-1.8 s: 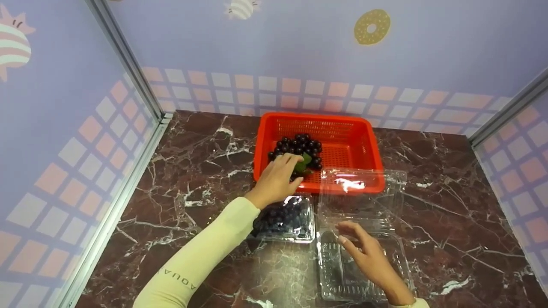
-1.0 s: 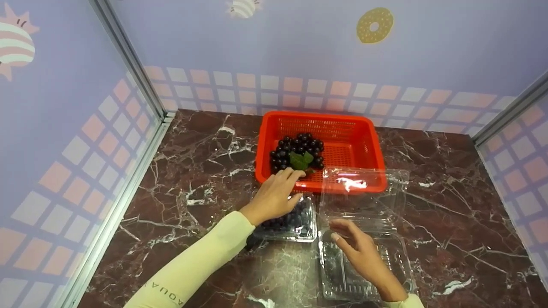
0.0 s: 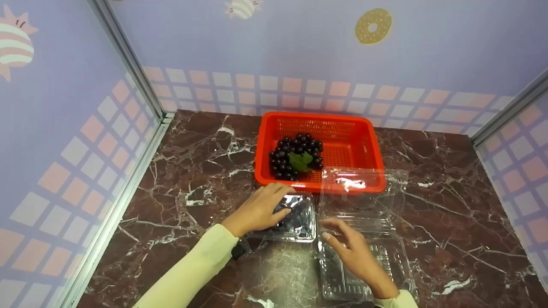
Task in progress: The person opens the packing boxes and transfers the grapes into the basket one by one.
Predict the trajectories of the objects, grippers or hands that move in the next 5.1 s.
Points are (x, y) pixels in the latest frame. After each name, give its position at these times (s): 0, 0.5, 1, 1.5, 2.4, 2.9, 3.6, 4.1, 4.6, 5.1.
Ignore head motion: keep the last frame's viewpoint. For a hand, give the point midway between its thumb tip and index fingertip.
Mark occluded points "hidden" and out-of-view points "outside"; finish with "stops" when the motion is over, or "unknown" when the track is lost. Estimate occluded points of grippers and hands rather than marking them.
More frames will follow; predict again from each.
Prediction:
left hand: (290, 197) (289, 202) (290, 213) (286, 214) (286, 218) stops
right hand: (318, 225) (312, 225) (302, 224) (297, 226) (287, 229) (288, 229) (286, 232) (287, 233) (290, 231) (296, 225)

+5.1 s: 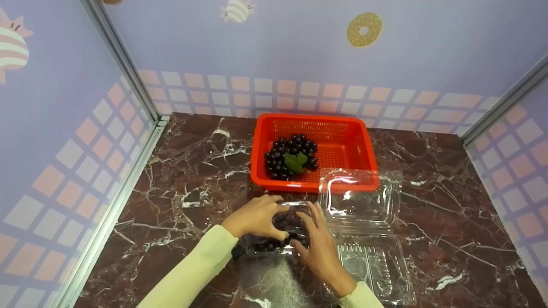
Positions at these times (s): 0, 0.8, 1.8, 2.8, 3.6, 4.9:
left hand: (286, 218) (284, 214) (290, 182) (289, 202) (286, 232) (285, 237)
right hand: (292, 224) (300, 217) (294, 228) (284, 256) (284, 259) (300, 236)

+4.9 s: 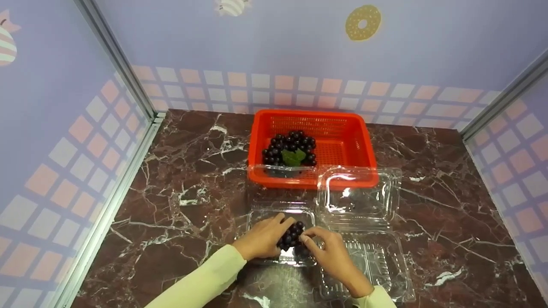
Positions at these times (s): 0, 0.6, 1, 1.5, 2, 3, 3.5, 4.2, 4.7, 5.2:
bunch of dark purple grapes: (280, 236) (281, 235) (283, 233) (282, 230) (283, 217) (284, 193) (283, 176) (286, 157) (288, 146) (288, 140)
left hand: (283, 234) (286, 231) (286, 229) (287, 224) (286, 212) (285, 188) (281, 172) (281, 153) (285, 142) (287, 135)
right hand: (298, 234) (301, 231) (307, 226) (311, 225) stops

